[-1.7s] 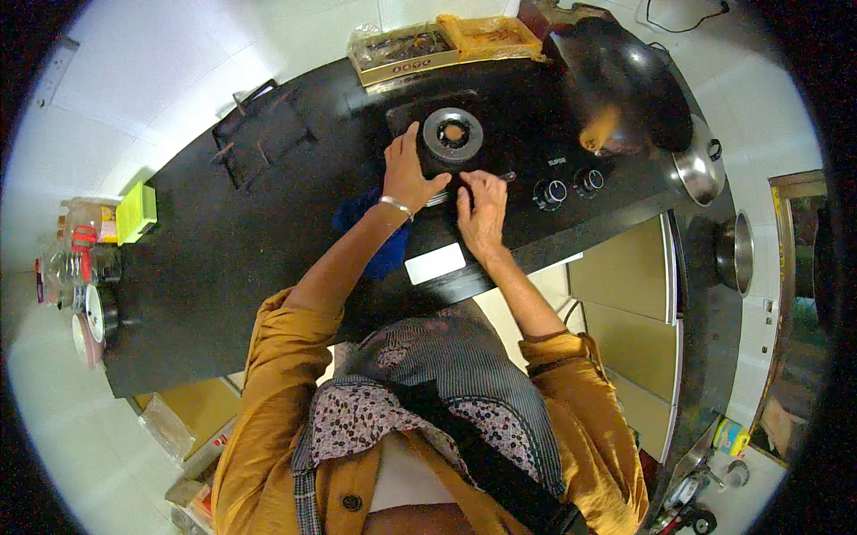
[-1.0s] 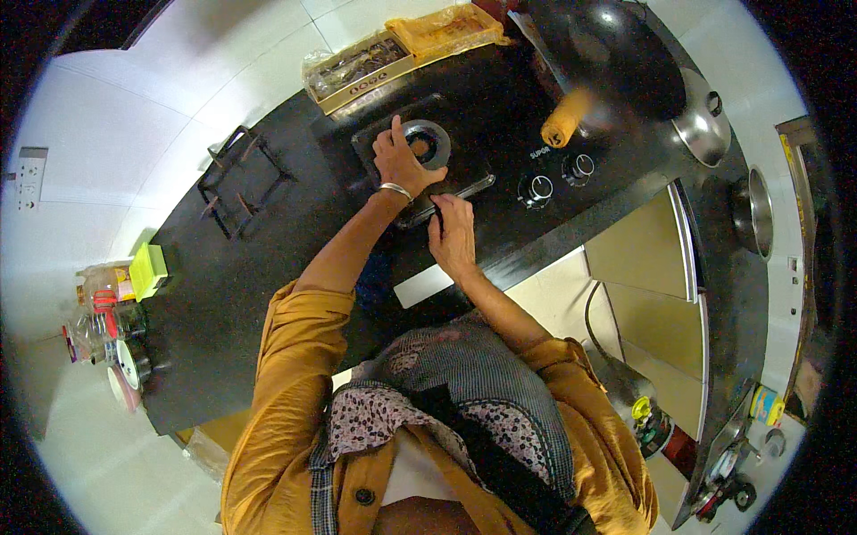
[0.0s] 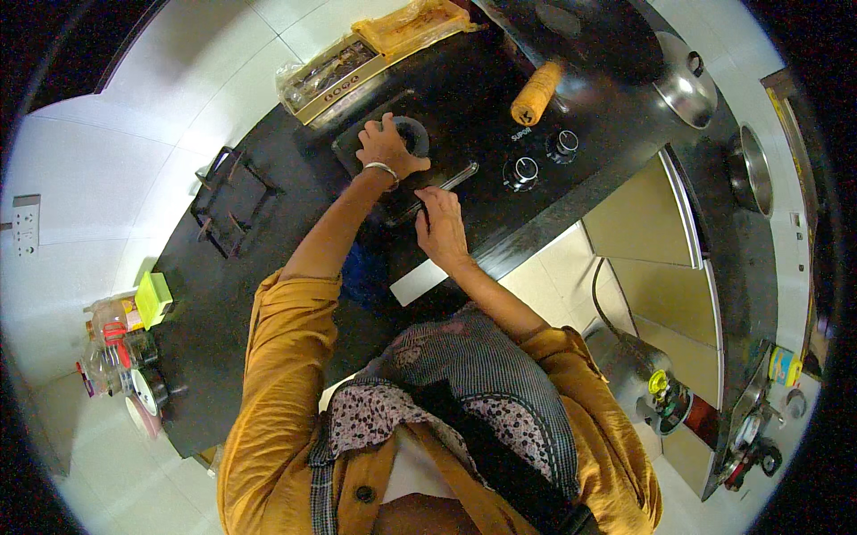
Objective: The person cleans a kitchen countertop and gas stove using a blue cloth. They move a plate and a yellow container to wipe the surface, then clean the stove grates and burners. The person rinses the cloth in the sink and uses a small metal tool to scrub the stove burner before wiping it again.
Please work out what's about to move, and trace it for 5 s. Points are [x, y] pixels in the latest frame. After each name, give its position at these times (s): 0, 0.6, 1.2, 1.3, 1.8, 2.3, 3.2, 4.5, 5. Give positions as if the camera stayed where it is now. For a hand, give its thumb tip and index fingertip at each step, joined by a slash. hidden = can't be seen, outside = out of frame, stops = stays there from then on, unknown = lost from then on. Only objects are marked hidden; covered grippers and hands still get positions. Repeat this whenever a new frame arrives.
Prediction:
round metal burner ring: [404, 139] [422, 130] [315, 195] [314, 198] [299, 210] [290, 214] [300, 220] [296, 228] [288, 229]
blue cloth: [360, 274] [360, 274] [360, 274] [360, 274] [344, 259] [334, 270] [387, 244] [379, 270] [336, 301]
left hand: [424, 164]/[387, 114] [441, 155]/[404, 100] [341, 208]/[295, 173] [339, 213]/[294, 179] [323, 224]/[280, 195] [315, 224]/[270, 194] [354, 231]/[355, 208] [340, 218]/[275, 218] [333, 213]/[268, 210]
right hand: [423, 213]/[421, 192] [425, 209]/[424, 186] [428, 201]/[425, 181] [400, 213]/[397, 192] [376, 229]/[377, 212] [371, 234]/[368, 223] [390, 240]/[389, 225] [422, 223]/[397, 208] [379, 250]/[357, 240]

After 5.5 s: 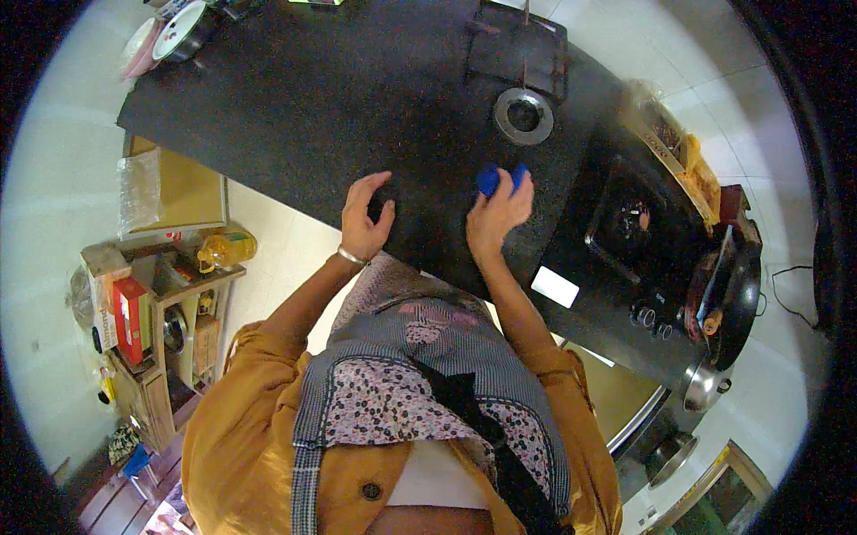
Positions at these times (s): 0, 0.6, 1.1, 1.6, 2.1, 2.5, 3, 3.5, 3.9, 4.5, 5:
blue cloth: [499, 182] [484, 165] [476, 105] [446, 123] [450, 149] [510, 192] [459, 177] [453, 186] [480, 193] [436, 180] [414, 235]
left hand: [389, 203]/[386, 176] [404, 223]/[412, 202] [400, 241]/[405, 224] [396, 265]/[400, 245] [404, 272]/[410, 265] [411, 273]/[418, 270] [421, 276]/[427, 272] [364, 262]/[383, 260] [365, 263]/[379, 262] [386, 259]/[394, 258] [381, 249]/[398, 235]
right hand: [482, 195]/[504, 169] [498, 166]/[498, 144] [472, 115]/[457, 86] [446, 126]/[421, 109] [471, 152]/[443, 136] [508, 197]/[519, 168] [455, 180]/[472, 154] [427, 194]/[429, 173] [493, 180]/[506, 176] [407, 168]/[414, 163] [376, 247]/[375, 230]

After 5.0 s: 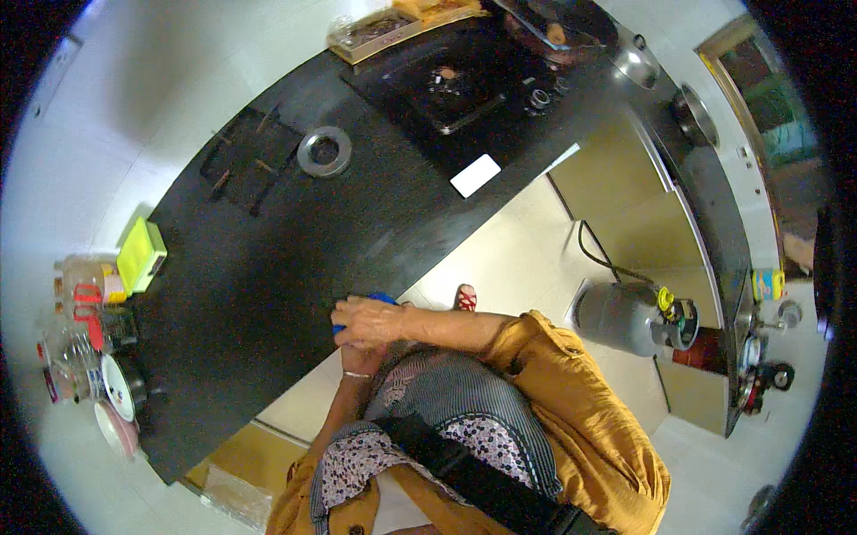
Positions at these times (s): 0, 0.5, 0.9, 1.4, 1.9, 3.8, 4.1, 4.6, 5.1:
blue cloth: [364, 310] [490, 307] [657, 349] [693, 367] [706, 378] [751, 320] stops
bunch of metal spoons: hidden hidden hidden hidden [762, 375] [751, 369] [760, 371] [762, 343] [757, 347]
left hand: [372, 338]/[367, 317] [484, 308]/[481, 300] [641, 336]/[644, 344] [684, 361]/[683, 371] [697, 372]/[695, 381] [755, 310]/[753, 311] stops
right hand: [359, 348]/[344, 342] [485, 319]/[480, 308] [654, 352]/[658, 342] [692, 365]/[695, 362] [706, 375]/[709, 374] [744, 376]/[746, 376] [754, 379]/[756, 378] [758, 346]/[757, 346] [753, 357]/[757, 358]

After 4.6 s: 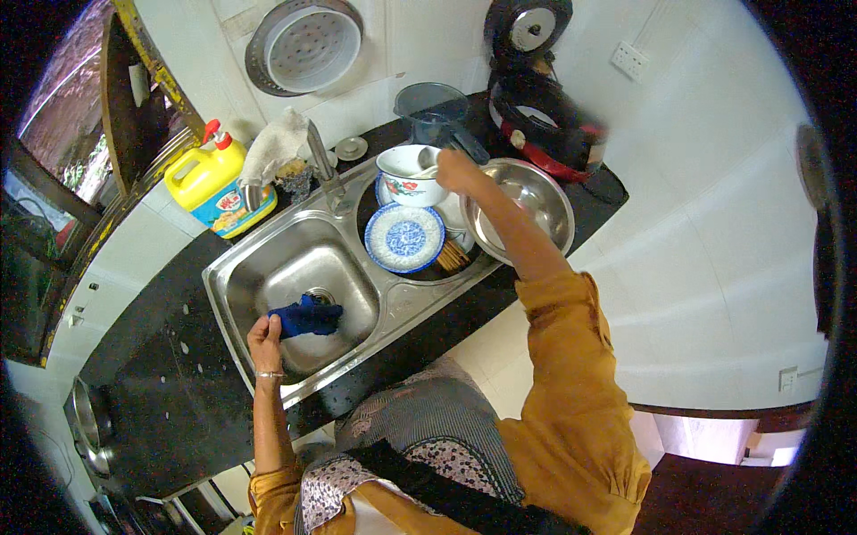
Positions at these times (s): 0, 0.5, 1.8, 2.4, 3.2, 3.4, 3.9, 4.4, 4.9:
blue cloth: [307, 317] [300, 324] [211, 405] [197, 413] [256, 330] [275, 337] [303, 309] [333, 310] [317, 336]
stainless steel bowl: [520, 210] [520, 210] [313, 306] [316, 315] stops
bunch of metal spoons: [428, 163] [440, 180] stops
left hand: [275, 316]/[278, 332] [267, 323]/[272, 331] [162, 414]/[169, 404] [151, 413]/[160, 401] [197, 336]/[197, 325] [215, 335]/[213, 330] [259, 334]/[243, 326] [288, 389]/[279, 382] [295, 407]/[291, 400]
right hand: [438, 175]/[441, 174] [465, 227]/[482, 193] [337, 335]/[341, 334] [349, 211]/[336, 185] [278, 306]/[274, 298] [294, 301]/[297, 295] [304, 280]/[299, 259] [340, 311]/[324, 302] [290, 311]/[292, 311]

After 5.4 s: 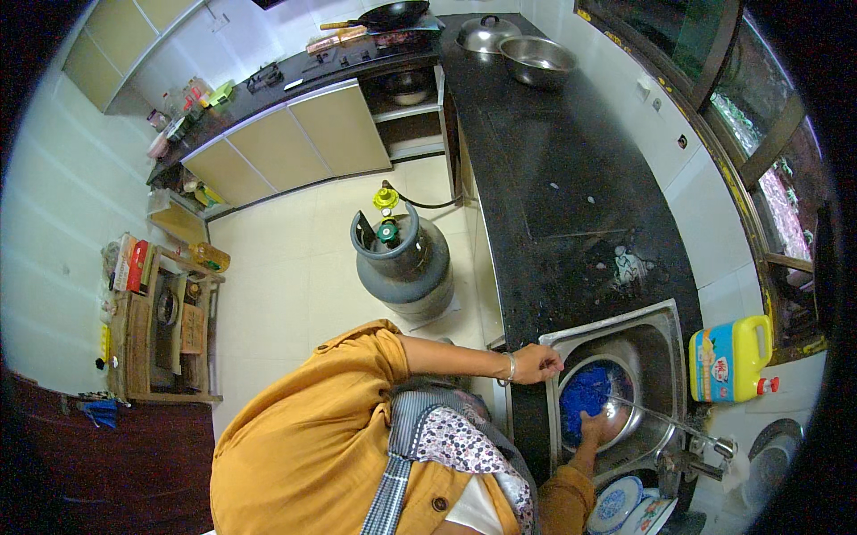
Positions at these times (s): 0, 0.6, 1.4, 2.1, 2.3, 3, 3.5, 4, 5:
blue cloth: [585, 399] [587, 385] [587, 390] [588, 382] [607, 374] [620, 410] [635, 391] [634, 387] [623, 381]
left hand: [554, 377]/[558, 374] [561, 354]/[567, 351] [566, 361]/[571, 358] [573, 378]/[578, 376] [597, 374]/[588, 386] [641, 398]/[631, 411] [623, 412]/[620, 407] [627, 401]/[619, 403] [596, 411]/[594, 405]
right hand: [586, 418]/[608, 413] [599, 401]/[612, 394] [590, 398]/[601, 403] [593, 396]/[606, 398] [614, 379]/[624, 379] [644, 414]/[629, 392] [654, 372]/[656, 363] [661, 392]/[648, 370] [631, 377]/[623, 380]

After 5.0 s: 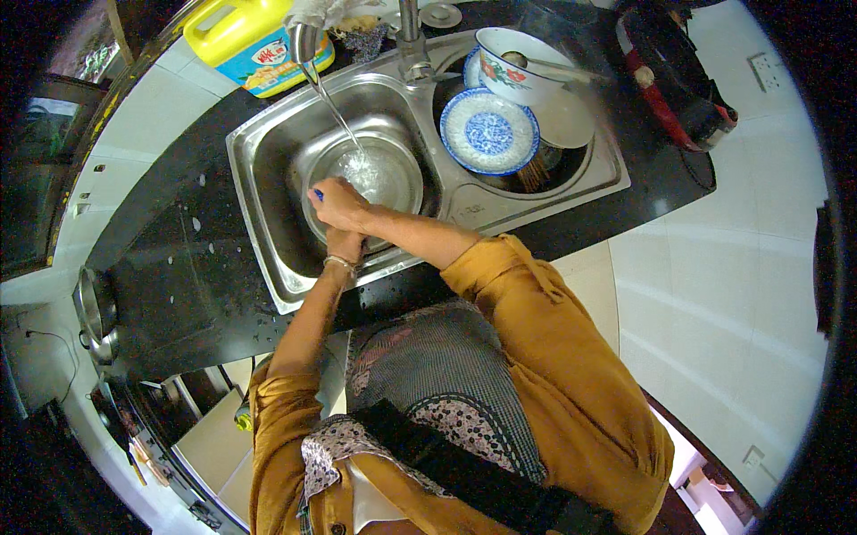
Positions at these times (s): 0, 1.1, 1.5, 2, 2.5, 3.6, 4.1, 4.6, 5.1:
blue cloth: [320, 197] [384, 218] [482, 252] [617, 200] [608, 154] [396, 254] [337, 279] [293, 279] [296, 231]
left hand: [366, 222]/[362, 220] [389, 229]/[374, 204] [460, 287]/[452, 246] [532, 259]/[528, 228] [531, 246]/[526, 229] [369, 299]/[369, 286] [307, 338]/[305, 326] [287, 333]/[287, 323] [293, 327]/[292, 318]
right hand: [310, 194]/[319, 198] [385, 207]/[384, 200] [509, 237]/[502, 216] [645, 153]/[661, 142] [579, 130]/[591, 104] [389, 278]/[375, 255] [349, 308]/[318, 295] [302, 282]/[285, 277] [275, 210]/[264, 205]

